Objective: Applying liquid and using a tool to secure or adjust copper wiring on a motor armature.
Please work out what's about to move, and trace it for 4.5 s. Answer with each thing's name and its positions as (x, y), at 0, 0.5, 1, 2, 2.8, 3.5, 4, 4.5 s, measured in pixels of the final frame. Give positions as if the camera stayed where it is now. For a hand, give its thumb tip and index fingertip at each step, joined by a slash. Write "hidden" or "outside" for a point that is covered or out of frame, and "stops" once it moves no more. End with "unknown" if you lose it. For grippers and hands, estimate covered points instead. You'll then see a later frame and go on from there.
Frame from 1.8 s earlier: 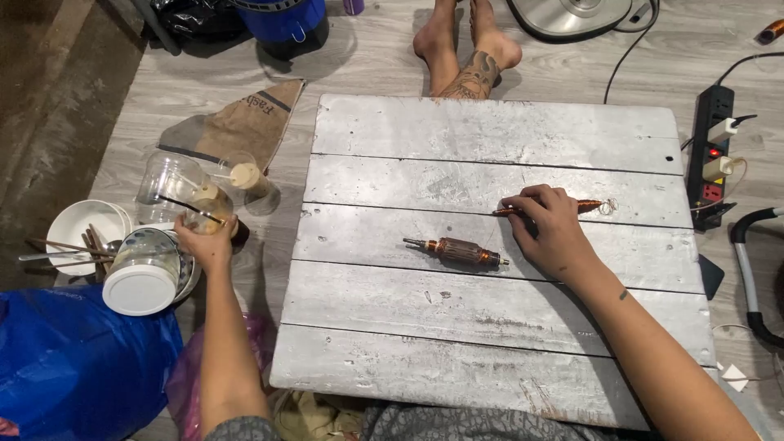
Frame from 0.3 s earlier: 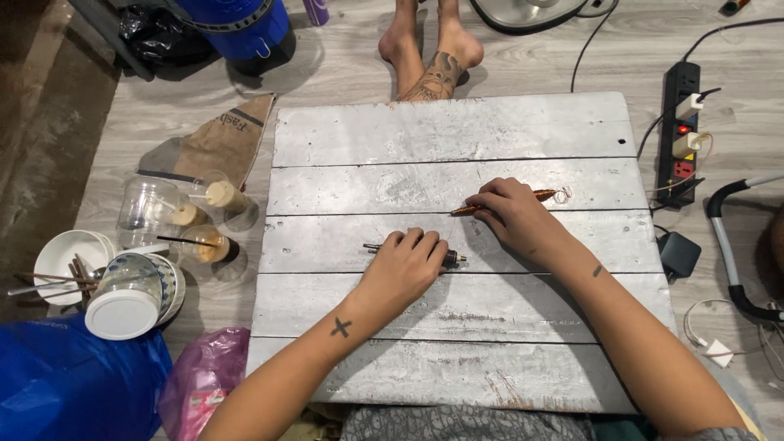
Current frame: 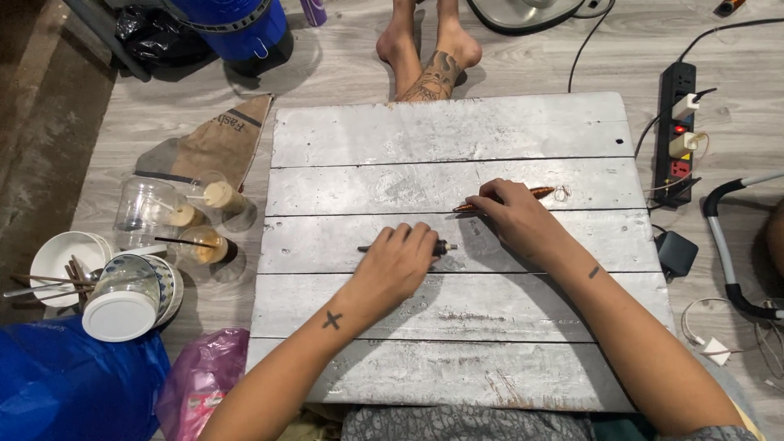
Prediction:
brown screwdriver-like tool with copper winding: (410, 249) (357, 198) (346, 194) (408, 224) (415, 239) (425, 267) (412, 233) (425, 267)
slim metal rod wrapped in copper wire: (505, 201) (524, 191) (564, 190) (562, 173) (562, 173) (562, 173) (561, 184) (553, 197)
left hand: (432, 252)/(429, 232) (376, 196)/(369, 189) (364, 192)/(358, 180) (418, 225)/(423, 230) (425, 266)/(424, 220) (431, 284)/(441, 259) (421, 246)/(422, 222) (433, 279)/(438, 255)
right hand: (480, 210)/(470, 201) (502, 197)/(485, 184) (543, 178)/(535, 161) (445, 247)/(435, 222) (454, 241)/(455, 238) (459, 248)/(456, 245) (449, 253)/(450, 247) (456, 238)/(457, 235)

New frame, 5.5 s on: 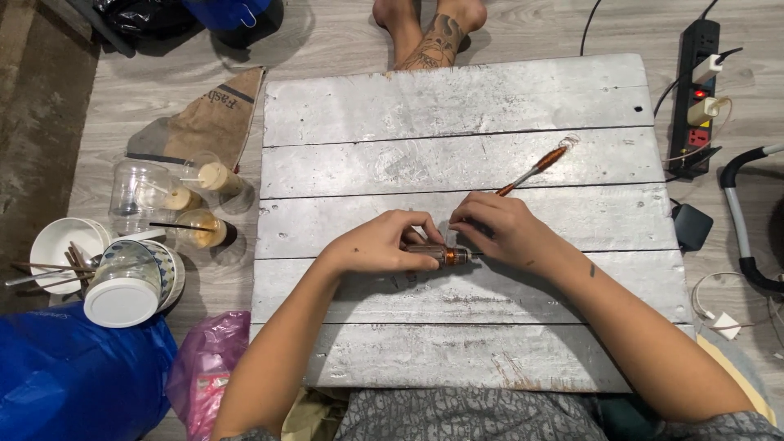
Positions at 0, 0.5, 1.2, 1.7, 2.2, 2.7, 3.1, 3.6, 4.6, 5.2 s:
brown screwdriver-like tool with copper winding: (426, 255) (413, 207) (425, 238) (418, 214) (422, 254) (413, 218) (419, 219) (419, 223) (400, 199) (344, 170)
slim metal rod wrapped in copper wire: (526, 178) (513, 174) (467, 174) (457, 175) (454, 183) (442, 191) (440, 191) (438, 193) (472, 181) (523, 161)
left hand: (435, 264)/(436, 245) (421, 218)/(418, 192) (431, 248)/(429, 227) (421, 222)/(420, 200) (430, 263)/(429, 247) (422, 229)/(425, 207) (432, 229)/(436, 211) (441, 226)/(432, 229) (415, 203)/(412, 212) (350, 151)/(360, 159)
right hand: (458, 226)/(456, 224) (456, 226)/(453, 222) (456, 232)/(454, 226) (455, 231)/(452, 228) (454, 235)/(449, 229) (441, 241)/(438, 238) (443, 242)/(438, 237) (439, 249)/(437, 244) (459, 193)/(456, 191) (514, 162)/(500, 157)

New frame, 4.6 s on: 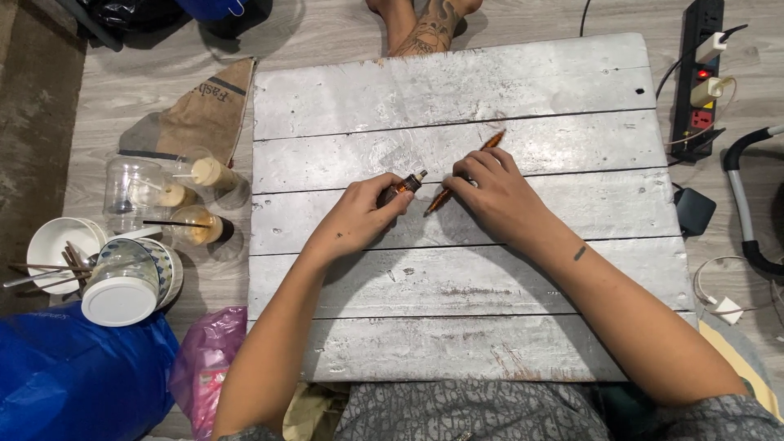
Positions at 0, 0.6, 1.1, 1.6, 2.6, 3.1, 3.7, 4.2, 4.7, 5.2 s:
brown screwdriver-like tool with copper winding: (393, 194) (336, 166) (278, 160) (263, 156) (155, 175) (349, 187) (414, 239) (418, 228) (412, 230) (415, 244)
slim metal rod wrapped in copper wire: (466, 173) (517, 150) (561, 139) (564, 133) (558, 120) stops
left hand: (408, 197)/(406, 206) (341, 146)/(352, 154) (273, 129)/(287, 137) (256, 124)/(273, 135) (135, 145)/(154, 149) (359, 184)/(376, 182) (422, 260)/(428, 224) (428, 241)/(423, 220) (425, 245)/(420, 222) (424, 257)/(418, 239)
right hand: (454, 186)/(451, 184) (508, 152)/(495, 147) (551, 134)/(537, 122) (555, 130)/(539, 119) (550, 128)/(536, 118) (483, 184)/(469, 158) (442, 244)/(448, 243) (451, 242)/(449, 238) (457, 231)/(452, 233) (443, 232)/(443, 228)

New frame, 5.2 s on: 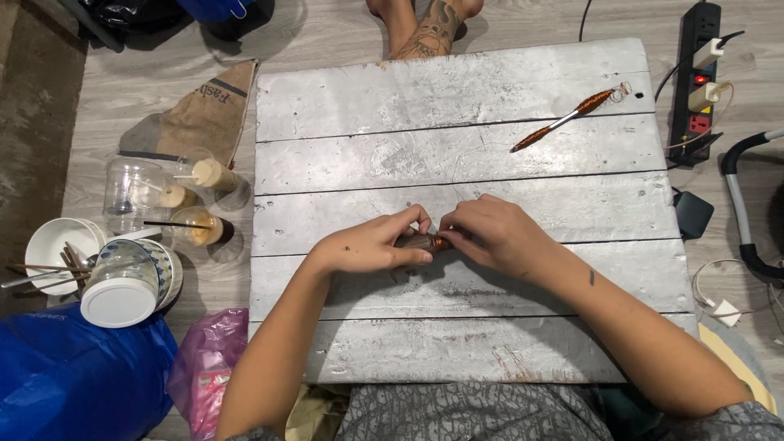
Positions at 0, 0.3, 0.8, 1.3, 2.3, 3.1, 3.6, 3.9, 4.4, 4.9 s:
brown screwdriver-like tool with copper winding: (418, 244) (413, 224) (416, 231) (424, 236) (432, 251) (425, 214) (423, 219) (417, 213) (408, 206) (395, 195)
slim metal rod wrapped in copper wire: (562, 121) (562, 121) (562, 121) (560, 118) (554, 139) (549, 152) (549, 149) (544, 148) (537, 146) (539, 144)
left hand: (427, 257)/(421, 239) (422, 239)/(417, 220) (425, 243)/(417, 221) (435, 246)/(428, 235) (442, 269)/(428, 253) (438, 209)/(448, 220) (436, 210)/(442, 223) (429, 203)/(437, 216) (417, 190)/(428, 204) (401, 180)/(414, 191)
right hand: (447, 233)/(446, 228) (447, 236)/(445, 229) (455, 240)/(452, 232) (448, 229)/(450, 227) (457, 216)/(456, 212) (456, 222)/(453, 218) (456, 213)/(451, 210) (466, 197)/(461, 192) (482, 176)/(477, 168) (520, 152)/(513, 148)

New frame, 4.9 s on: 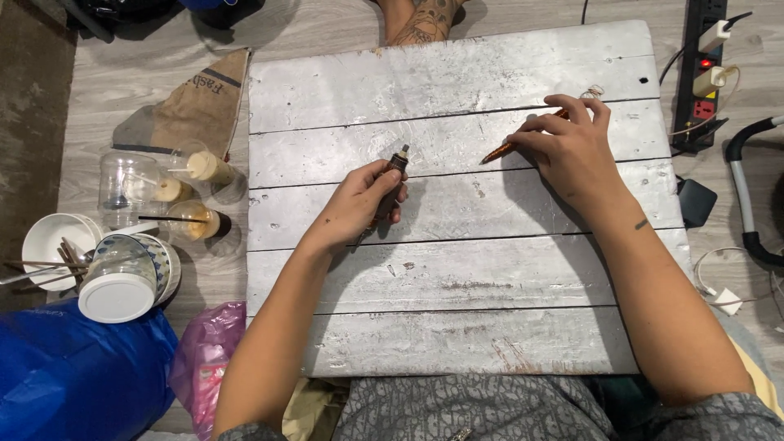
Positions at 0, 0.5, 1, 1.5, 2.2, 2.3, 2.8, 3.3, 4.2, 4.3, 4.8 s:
brown screwdriver-like tool with copper winding: (388, 189) (360, 175) (353, 178) (345, 175) (407, 226) (417, 242) (395, 212) (403, 216) (411, 216) (417, 231) (406, 209)
slim metal rod wrapped in copper wire: (535, 134) (540, 129) (544, 120) (540, 119) (536, 117) (536, 117) (533, 140) (533, 138) (490, 156) (487, 161) (449, 160)
left hand: (394, 173)/(408, 183) (364, 155)/(380, 167) (365, 162)/(377, 175) (359, 164)/(368, 170) (417, 241)/(410, 203) (429, 256)/(418, 218) (405, 225)/(390, 193) (417, 227)/(398, 195) (424, 227)/(405, 193) (433, 246)/(418, 212) (420, 220)/(401, 194)
right hand: (516, 141)/(509, 138) (531, 131)/(518, 128) (529, 121)/(517, 120) (500, 152)/(490, 136) (440, 219)/(437, 220) (439, 205)/(437, 208) (435, 229)/(433, 229) (438, 217)/(441, 221) (447, 211)/(443, 210) stops

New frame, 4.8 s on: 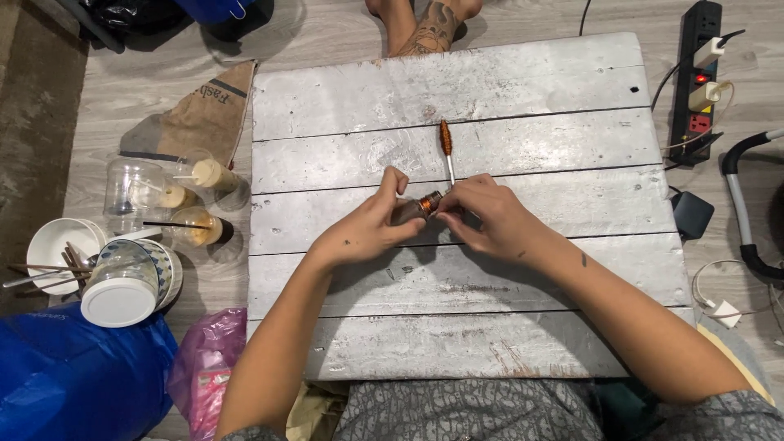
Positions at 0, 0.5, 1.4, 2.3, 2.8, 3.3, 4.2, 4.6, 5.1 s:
brown screwdriver-like tool with copper winding: (408, 212) (418, 232) (409, 201) (396, 185) (359, 177) (260, 155) (190, 188) (249, 230) (411, 206)
slim metal rod wrapped in copper wire: (450, 165) (445, 173) (419, 195) (430, 191) (487, 154) (538, 114) (570, 80) (551, 98) (550, 105)
left hand: (422, 223)/(404, 198) (431, 247)/(417, 215) (424, 206)/(431, 195) (413, 185)/(419, 183) (364, 158)/(378, 159) (255, 124)/(268, 125) (181, 163)/(199, 161) (256, 222)/(271, 220) (433, 208)/(429, 214)
right hand: (442, 216)/(441, 215) (444, 209)/(444, 210) (439, 220)/(440, 220) (454, 197)/(456, 185) (482, 154)/(470, 144) (530, 127)/(506, 111) (551, 89)/(543, 80) (545, 109)/(522, 96) (456, 216)/(453, 231)

